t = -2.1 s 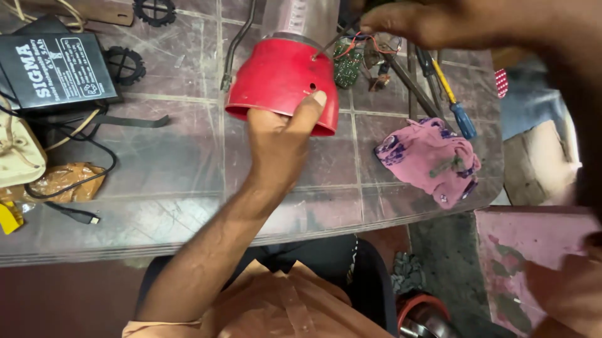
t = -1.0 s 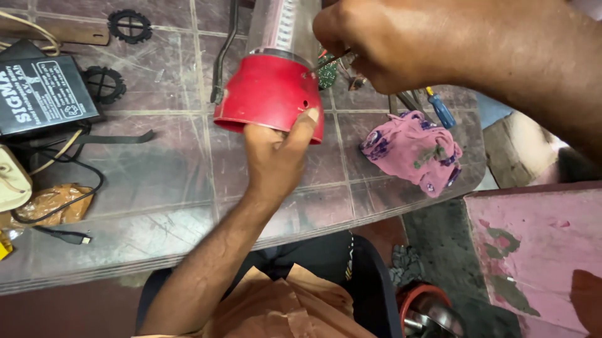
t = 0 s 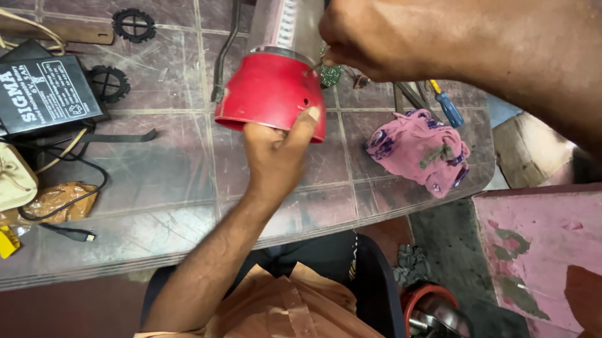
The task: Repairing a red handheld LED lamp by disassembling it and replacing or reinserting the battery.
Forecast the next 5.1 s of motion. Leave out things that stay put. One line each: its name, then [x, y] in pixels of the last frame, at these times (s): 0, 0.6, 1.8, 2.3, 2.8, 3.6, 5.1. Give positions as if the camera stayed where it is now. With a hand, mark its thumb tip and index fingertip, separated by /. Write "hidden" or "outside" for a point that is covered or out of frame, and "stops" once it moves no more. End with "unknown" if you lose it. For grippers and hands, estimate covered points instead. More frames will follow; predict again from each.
red LED lantern with clear tube: [280, 56] [275, 57] [285, 61] [280, 60] [279, 59] [268, 53] [257, 61]
green-handled screwdriver: [322, 60] [323, 54] [351, 59] [351, 54] [361, 55] hidden [323, 123]
left hand: [312, 113]/[309, 121] [306, 112]/[304, 119] [317, 121]/[312, 133] [313, 116]/[309, 124] [311, 118]/[306, 128] [299, 108]/[287, 88] [285, 129]/[280, 132]
right hand: [343, 59]/[358, 39] [341, 60]/[349, 40] [364, 76]/[373, 55] [357, 72]/[358, 48] [354, 81]/[366, 57] [395, 18]/[406, 39] [281, 150]/[305, 81]

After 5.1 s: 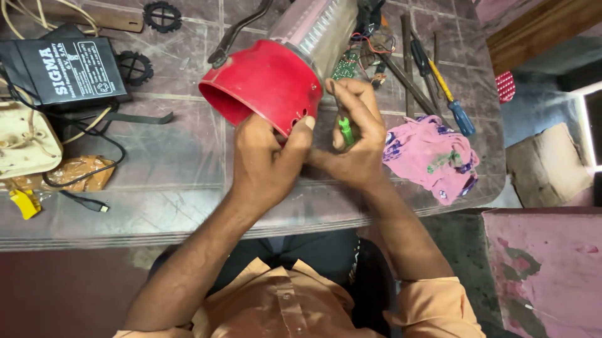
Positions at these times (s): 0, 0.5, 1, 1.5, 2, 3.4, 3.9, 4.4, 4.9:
red LED lantern with clear tube: [288, 58] [345, 52] [386, 27] [398, 28] [402, 21] [458, 37] [394, 59] [293, 72] [282, 79]
green-handled screwdriver: [343, 122] hidden hidden hidden [448, 51] [467, 87] [409, 108] [335, 135] [304, 124]
left hand: [308, 123]/[303, 127] [345, 142]/[363, 75] [300, 141]/[314, 121] [313, 149]/[327, 134] [312, 152]/[325, 138] [314, 172]/[326, 159] [319, 175]/[330, 152] [316, 143]/[312, 114] [276, 113]/[279, 98]
right hand: [301, 144]/[330, 81] [412, 45]/[397, 16] outside [486, 2]/outside outside [529, 30]/[509, 23] [448, 85]/[451, 40] [310, 139]/[331, 85] [298, 155]/[305, 101]

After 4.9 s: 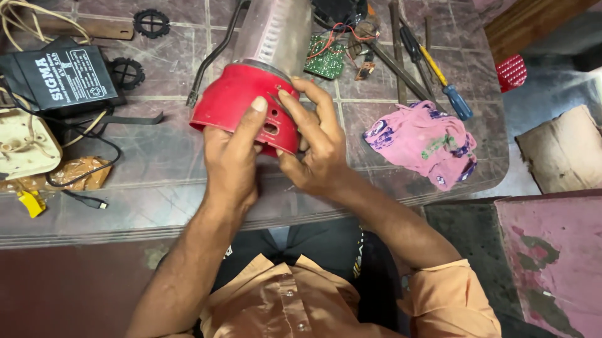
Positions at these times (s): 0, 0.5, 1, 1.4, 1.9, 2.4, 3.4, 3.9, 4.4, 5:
red LED lantern with clear tube: [262, 71] [249, 72] [242, 86] stops
green-handled screwdriver: [287, 115] [339, 130] [337, 120] [334, 116] [337, 120] [336, 118] [312, 109] [313, 108] [301, 108] [297, 107]
left hand: [257, 104]/[261, 91] [267, 127]/[255, 98] [247, 139]/[241, 109] [254, 140]/[250, 114] stops
right hand: [284, 146]/[286, 92] [335, 139]/[328, 120] [333, 126]/[328, 113] [333, 120]/[327, 109] [336, 124]/[329, 114] [334, 123]/[331, 114] [328, 107]/[329, 108] [322, 112]/[321, 108] [337, 127]/[330, 121] [318, 112]/[310, 107]

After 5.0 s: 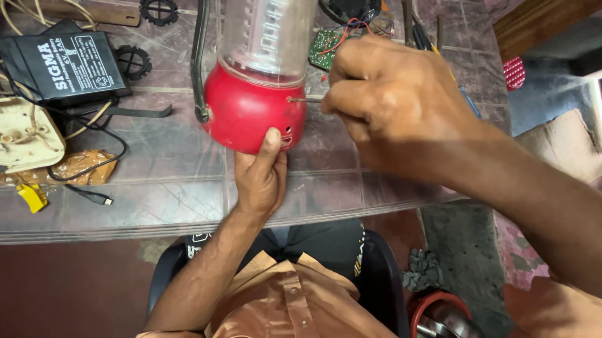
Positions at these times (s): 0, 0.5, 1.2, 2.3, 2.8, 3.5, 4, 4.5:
green-handled screwdriver: [318, 100] [318, 99] [324, 100] [337, 127] [337, 126] [346, 129] [334, 118] [356, 126]
left hand: [271, 134]/[266, 106] [268, 133]/[263, 106] [268, 133]/[261, 103] [296, 129]/[276, 104] [301, 129]/[283, 107] [303, 128]/[282, 104] [305, 129]/[284, 103] [298, 126]/[280, 102]
right hand: [339, 106]/[332, 100] [332, 112]/[330, 98] [338, 105]/[350, 100] [353, 151]/[336, 118] [359, 161]/[343, 128] [353, 138]/[345, 123] [359, 152]/[346, 121] [352, 133]/[348, 117]

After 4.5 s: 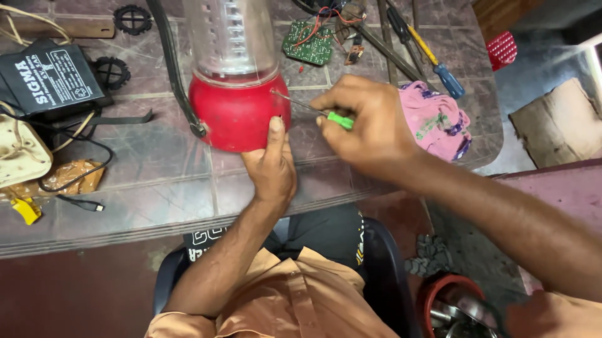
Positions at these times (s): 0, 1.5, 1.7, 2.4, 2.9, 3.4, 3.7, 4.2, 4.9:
green-handled screwdriver: [325, 114] [299, 103] [302, 105] [310, 106] [307, 107] [309, 105] [298, 104] stops
right hand: [323, 121]/[316, 106] [318, 119]/[317, 109] [316, 124]/[323, 114] [306, 119]/[330, 108] [303, 119]/[324, 105] [305, 117]/[325, 103] [311, 124]/[323, 106] [310, 121]/[320, 103] [328, 125]/[323, 110]

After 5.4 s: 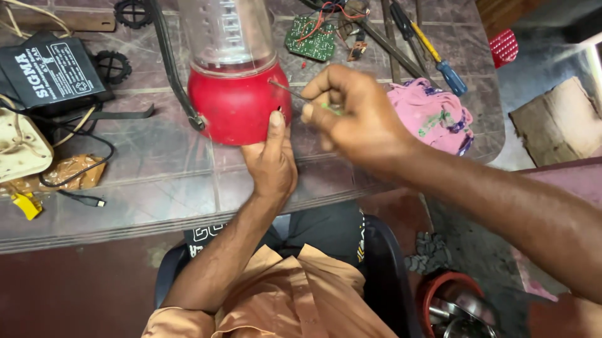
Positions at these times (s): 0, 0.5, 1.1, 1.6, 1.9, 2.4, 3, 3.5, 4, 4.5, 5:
red LED lantern with clear tube: [234, 68] [234, 67] [238, 70] [237, 67] [237, 66] [243, 55] [277, 84] [284, 83] [258, 37] [337, 22] [378, 30]
green-handled screwdriver: [318, 103] [297, 96] [292, 96] [288, 92] [288, 93] [366, 98] outside [354, 9] [336, 37] [322, 64] [313, 82]
left hand: [276, 118]/[258, 95] [274, 119]/[252, 95] [278, 121]/[257, 97] [275, 119]/[253, 95] [276, 120]/[258, 96] [260, 108]/[242, 78] [264, 147]/[254, 113] [270, 146]/[269, 123] [246, 98]/[252, 87] [305, 73]/[287, 20] [249, 87]/[242, 64]
right hand: [304, 118]/[305, 103] [320, 119]/[307, 103] [316, 121]/[303, 101] [326, 117]/[309, 93] [317, 120]/[299, 97] [353, 74]/[342, 46] outside outside [309, 51]/outside [297, 45]/[282, 15] [342, 22]/[321, 7]

